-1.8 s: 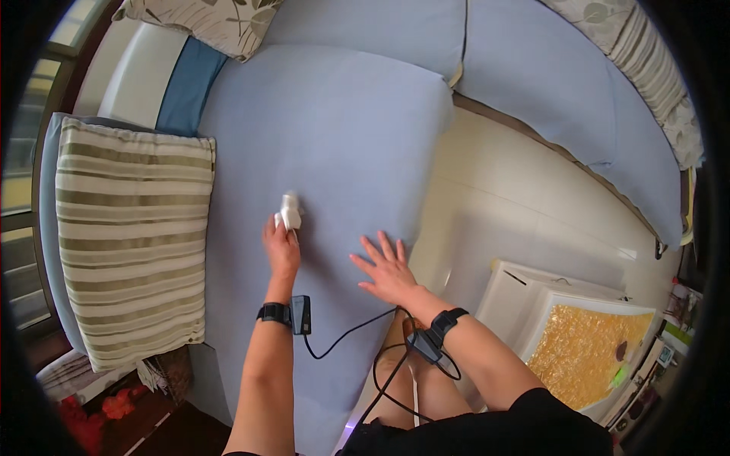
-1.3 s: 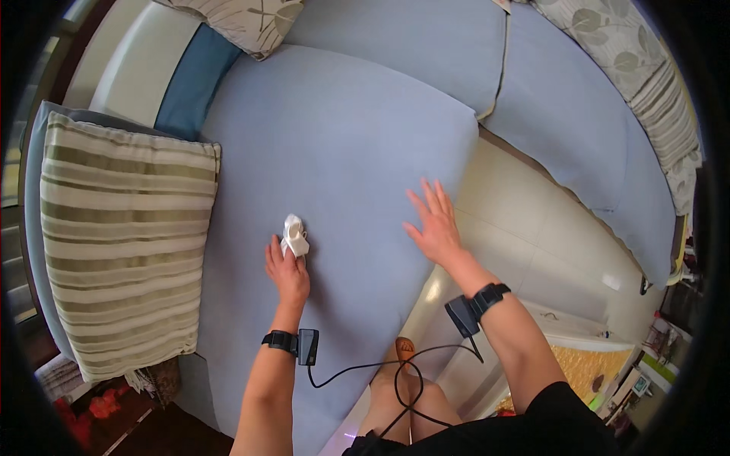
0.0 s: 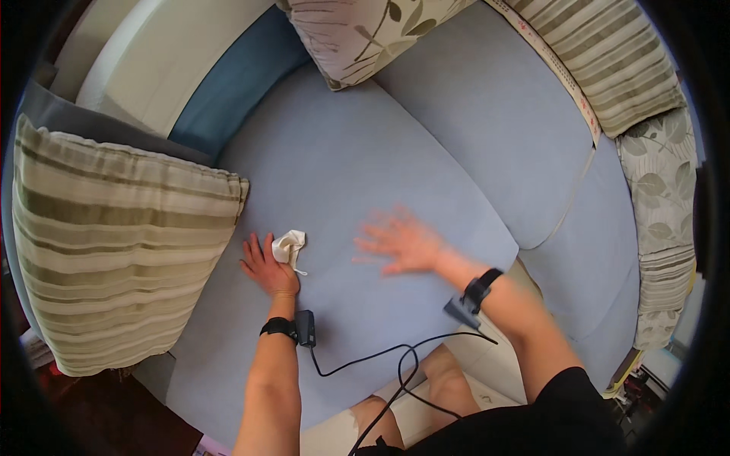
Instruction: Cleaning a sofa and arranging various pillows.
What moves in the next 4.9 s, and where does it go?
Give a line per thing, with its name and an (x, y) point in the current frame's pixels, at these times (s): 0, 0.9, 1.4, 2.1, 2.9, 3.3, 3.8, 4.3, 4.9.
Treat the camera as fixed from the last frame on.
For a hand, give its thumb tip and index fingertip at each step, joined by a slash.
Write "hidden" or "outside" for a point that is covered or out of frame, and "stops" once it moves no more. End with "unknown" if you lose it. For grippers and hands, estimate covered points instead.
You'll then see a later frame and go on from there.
small white cloth: (290, 247) (259, 229) (406, 229) (283, 181) (309, 216) (82, 261) (95, 263) (49, 295) (36, 255)
left hand: (281, 253)/(269, 234) (262, 227)/(255, 216) (417, 254)/(428, 238) (287, 182)/(279, 165) (315, 217)/(316, 212) (53, 278)/(42, 261) (70, 285)/(55, 265) (34, 318)/(26, 307) (25, 268)/(22, 256)
right hand: (384, 265)/(366, 235) (519, 217)/(537, 192) (519, 220)/(536, 195) (394, 187)/(395, 152) (396, 193)/(395, 157) (408, 183)/(397, 147) (136, 105)/(131, 76) unknown

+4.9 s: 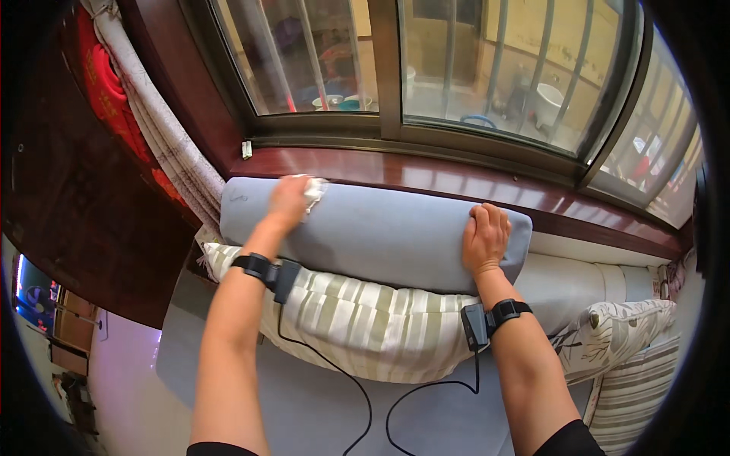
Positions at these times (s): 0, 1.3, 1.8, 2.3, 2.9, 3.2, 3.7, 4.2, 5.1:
small white cloth: (313, 193) (440, 208) (444, 200) (528, 267) (499, 219) (583, 279) (577, 317) (566, 355) (592, 429)
white leaf-patterned pillow: (614, 334) (614, 334) (614, 334) (614, 334) (614, 334) (614, 334) (613, 338) (618, 355) (588, 405)
left hand: (305, 191)/(312, 179) (377, 194)/(375, 181) (374, 198)/(374, 184) (362, 198)/(362, 184) (356, 197)/(359, 184) (346, 194)/(350, 183) (351, 187)/(348, 174) (530, 355)/(549, 321) (530, 441)/(540, 431)
right hand: (472, 220)/(473, 213) (473, 220)/(478, 205) (407, 220)/(410, 195) (541, 260)/(540, 256) (509, 236)/(506, 231) (581, 301)/(582, 288) (583, 332)/(586, 317) (569, 375)/(575, 361) (612, 414)/(607, 415)

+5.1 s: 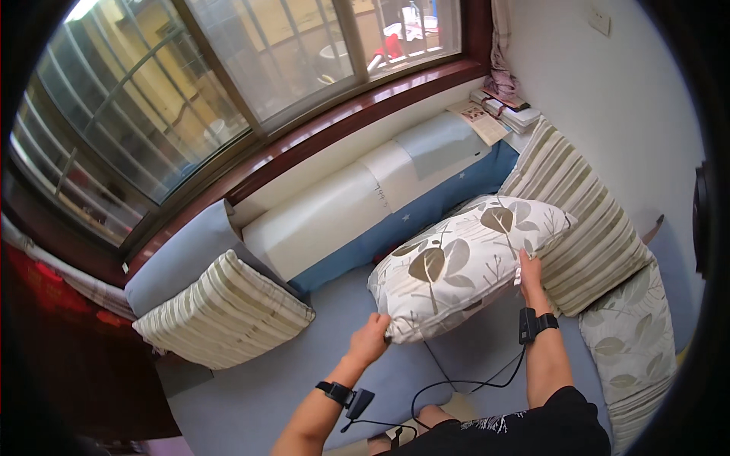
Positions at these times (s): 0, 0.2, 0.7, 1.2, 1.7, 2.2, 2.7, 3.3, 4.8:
small white cloth: (519, 275) (493, 238) (395, 305) (403, 303) (398, 284) (409, 255) (435, 277) (450, 268) (476, 279)
white leaf-patterned pillow: (462, 264) (437, 250) (359, 307) (359, 310) (349, 296) (350, 288) (375, 278) (382, 278) (385, 232)
left hand: (387, 333)/(386, 321) (348, 308)/(348, 293) (265, 355)/(251, 339) (282, 356)/(273, 330) (282, 332)/(281, 309) (274, 332)/(273, 307) (329, 339)/(297, 307) (295, 346)/(279, 332) (466, 233)/(464, 223)
right hand: (520, 248)/(520, 252) (495, 211)/(492, 214) (390, 278)/(395, 276) (398, 283)/(407, 281) (390, 290)/(396, 272) (416, 261)/(408, 233) (435, 274)/(431, 250) (448, 261)/(447, 243) (477, 279)/(481, 266)

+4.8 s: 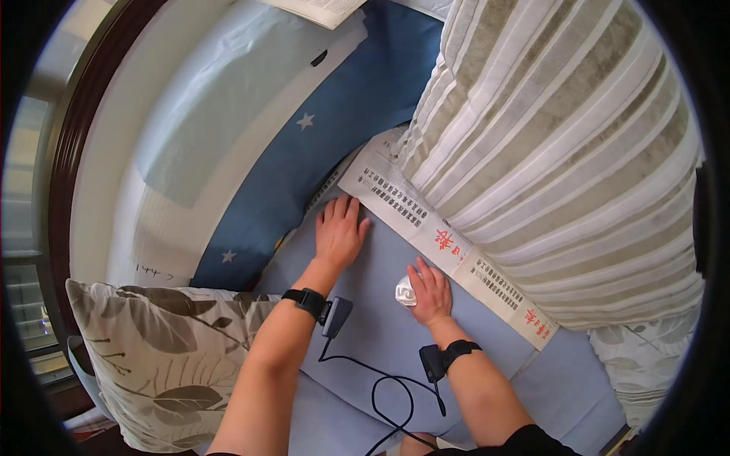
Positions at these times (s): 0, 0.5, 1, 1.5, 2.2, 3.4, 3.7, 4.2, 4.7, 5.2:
small white cloth: (406, 292) (409, 293) (405, 294) (400, 298) (408, 293) (357, 255) (364, 255) (418, 360) (237, 401) (323, 422)
white leaf-patterned pillow: (171, 365) (171, 365) (171, 365) (171, 365) (171, 365) (171, 365) (171, 365) (171, 365) (170, 392) (177, 437)
left hand: (363, 220)/(356, 200) (387, 207)/(390, 187) (401, 198)/(396, 174) (383, 178)/(389, 164) (377, 191)/(371, 167) (350, 297)/(328, 274) (352, 293)/(329, 269) (229, 397)/(221, 384) (158, 431)/(147, 424) outside/(181, 455)
right hand: (408, 290)/(410, 267) (410, 290)/(411, 269) (409, 290)/(409, 271) (404, 295)/(403, 275) (411, 289)/(412, 268) (373, 252)/(347, 231) (379, 257)/(356, 236) (428, 358)/(418, 346) (249, 411)/(228, 395) outside/(177, 455)

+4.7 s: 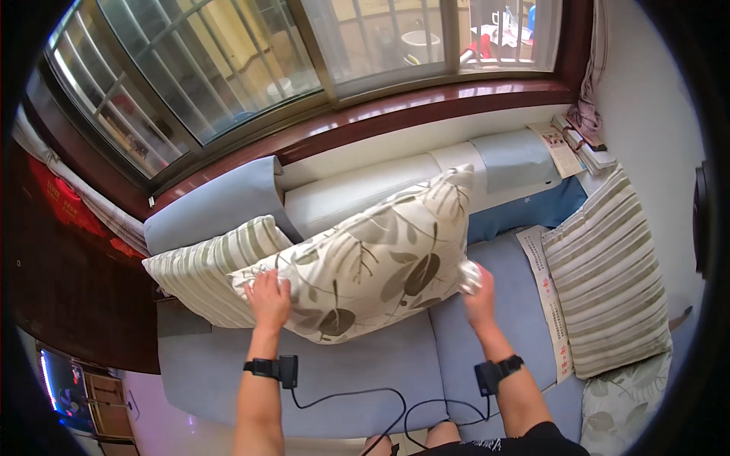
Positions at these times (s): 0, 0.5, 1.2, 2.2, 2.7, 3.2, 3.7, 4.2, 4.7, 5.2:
small white cloth: (469, 277) (486, 321) (502, 369) (504, 340) (502, 299) (457, 373) (434, 442) (442, 433) (454, 427) (471, 416)
white leaf-patterned pillow: (367, 262) (368, 288) (408, 374) (404, 373) (373, 309) (426, 383) (438, 367) (441, 365) (462, 356) (429, 372)
left hand: (285, 284)/(272, 272) (303, 339)/(285, 319) (303, 385)/(299, 374) (321, 374)/(320, 388) (284, 392)/(285, 384) (367, 404)/(371, 382) (403, 404)/(412, 391) (420, 394)/(425, 381) (423, 397)/(437, 371) (420, 303)/(414, 269)
right hand: (463, 290)/(471, 270) (326, 318)/(317, 310) (504, 376)/(508, 373) (500, 343)/(500, 340) (501, 289)/(496, 283) (461, 369)/(471, 360) (449, 420)/(454, 422) (444, 410)/(448, 417) (461, 391)/(473, 391) (428, 431)/(437, 427)

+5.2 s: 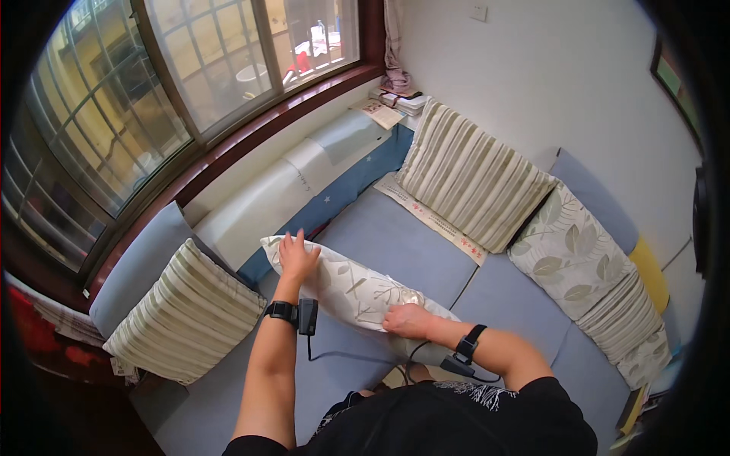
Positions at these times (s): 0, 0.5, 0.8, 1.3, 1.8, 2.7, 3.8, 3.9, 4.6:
small white cloth: (411, 302) (470, 341) (464, 369) (466, 372) (476, 315) (383, 156) (473, 205) (467, 213) (426, 294)
white leaf-patterned pillow: (356, 291) (364, 308) (377, 300) (385, 295) (370, 278) (319, 193) stops
left hand: (317, 247)/(301, 228) (308, 246)/(304, 234) (319, 229)/(316, 219) (305, 223)/(296, 212) (264, 244)/(263, 247) (234, 248)/(228, 249) (367, 256)/(358, 242) (377, 255)/(368, 241) (420, 290)/(426, 287)
right hand: (390, 332)/(394, 326) (464, 341)/(468, 335) (464, 363)/(463, 345) (459, 359)/(463, 340) (479, 296)/(475, 284) (374, 139)/(378, 126) (477, 202)/(476, 190) (473, 208)/(471, 196) (454, 289)/(451, 275)

